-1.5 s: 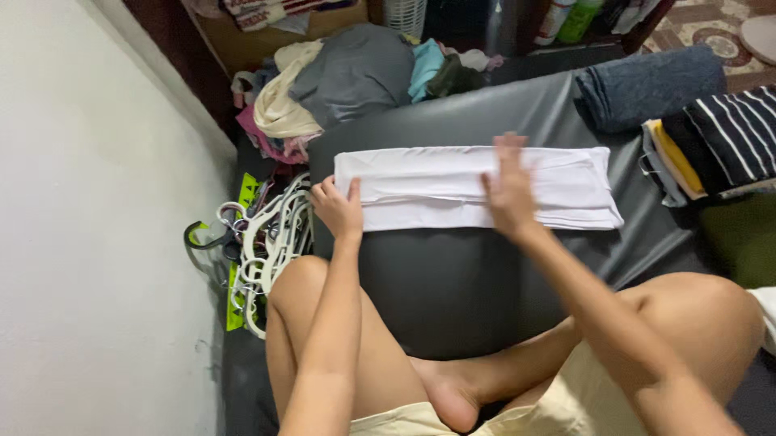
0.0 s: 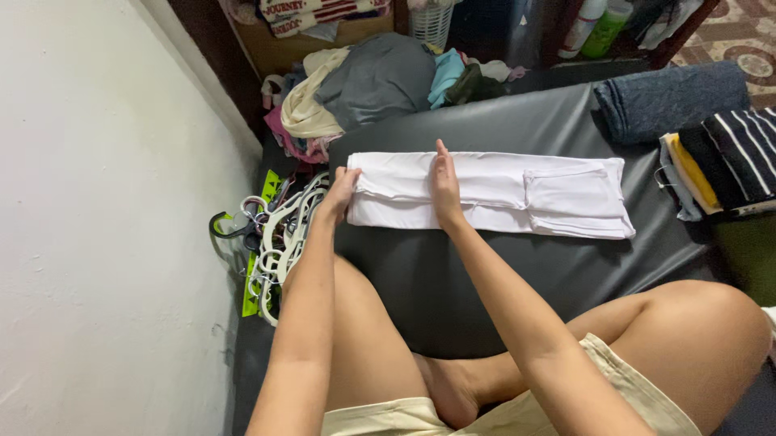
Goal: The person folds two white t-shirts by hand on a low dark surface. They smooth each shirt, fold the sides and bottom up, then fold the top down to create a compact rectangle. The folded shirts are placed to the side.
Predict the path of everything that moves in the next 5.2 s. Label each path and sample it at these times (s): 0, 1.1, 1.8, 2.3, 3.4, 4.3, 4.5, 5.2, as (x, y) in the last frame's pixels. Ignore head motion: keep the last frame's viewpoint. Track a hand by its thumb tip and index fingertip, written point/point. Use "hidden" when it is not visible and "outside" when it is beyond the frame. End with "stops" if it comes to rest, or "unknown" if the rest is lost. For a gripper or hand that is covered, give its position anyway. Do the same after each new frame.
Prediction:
white t-shirt: (485, 194) (524, 192) (538, 191) (535, 189) (528, 188) (533, 187) (533, 187) (526, 192)
left hand: (358, 170)/(358, 174) (456, 157)/(447, 139) (480, 190)/(478, 159) (474, 188)/(477, 158) (478, 186)/(477, 152) (502, 195)/(508, 162) (484, 190)/(492, 159) (453, 175)/(434, 146)
right hand: (444, 156)/(439, 141) (502, 157)/(470, 152) (503, 177)/(525, 161) (461, 188)/(480, 156) (507, 147)/(512, 153) (512, 176)/(526, 159) (468, 172)/(479, 146) (473, 184)/(506, 154)

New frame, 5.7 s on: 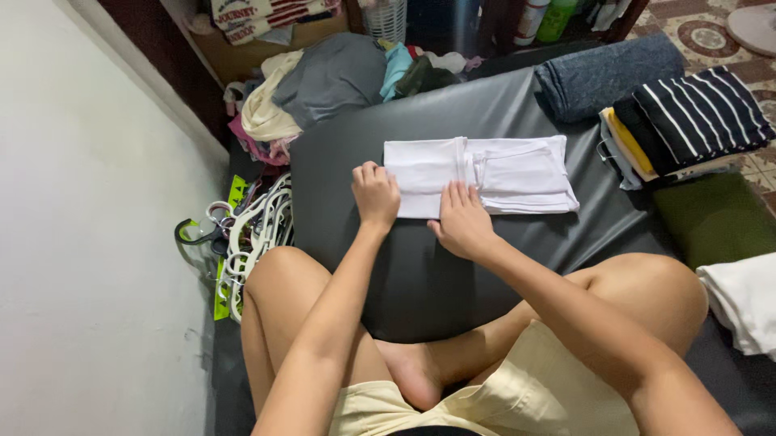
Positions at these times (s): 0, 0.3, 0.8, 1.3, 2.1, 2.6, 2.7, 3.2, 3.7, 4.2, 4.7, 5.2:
white t-shirt: (478, 177) (479, 175) (486, 170) (500, 164) (503, 172) (495, 178) (498, 177) (491, 176) (493, 175) (502, 178) (621, 154) (748, 225)
left hand: (394, 176)/(383, 171) (403, 166)/(389, 161) (427, 140)/(413, 140) (491, 150)/(487, 132) (492, 190)/(488, 146) (484, 177)/(471, 142) (483, 179)/(470, 145) (479, 186)/(467, 146) (472, 183)/(465, 146) (494, 164)/(476, 175) (667, 128)/(664, 118) (723, 199)/(715, 199)
right hand: (431, 223)/(449, 186) (441, 196)/(455, 171) (464, 148)/(440, 156) (526, 159)/(528, 160) (475, 156)/(476, 135) (520, 152)/(532, 126) (530, 150)/(551, 125) (498, 165)/(528, 137) (493, 184)/(505, 149) (533, 178)/(543, 159) (695, 139)/(645, 147) outside

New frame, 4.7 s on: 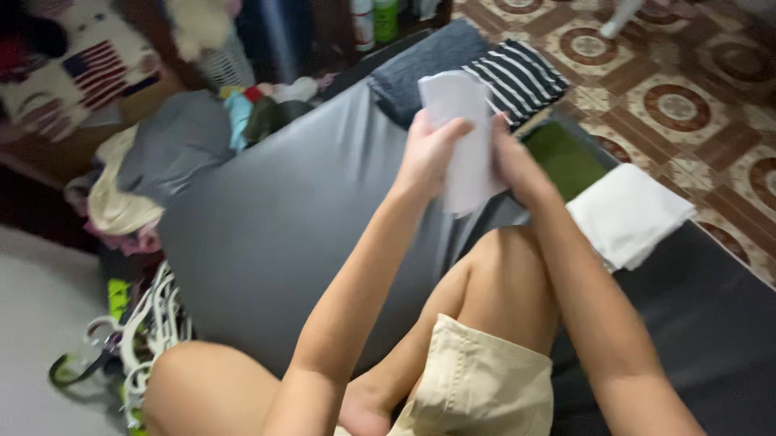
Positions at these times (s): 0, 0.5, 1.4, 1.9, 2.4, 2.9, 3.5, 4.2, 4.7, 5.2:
white t-shirt: (463, 142) (586, 161) (549, 157) (553, 165) stops
gray garment: (177, 143) (177, 143) (177, 143) (177, 143) (177, 143) (177, 143) (161, 139) (208, 203) (262, 237) (247, 250)
left hand: (468, 123)/(466, 112) (548, 157)/(547, 156) (504, 171)/(505, 177) (452, 165)/(456, 163) (225, 218)/(207, 211) (235, 240)/(196, 217) (231, 245)/(195, 224) (258, 225)/(208, 204) (286, 279)/(294, 259) (274, 293)/(267, 271)
right hand: (503, 118)/(476, 132) (625, 127)/(619, 143) (510, 152)/(541, 130) (502, 175)/(532, 158) (262, 163)/(279, 154) (163, 196)/(165, 180) (163, 151)/(167, 158) (248, 182)/(253, 192) (338, 257)/(338, 234) (300, 272)/(303, 258)

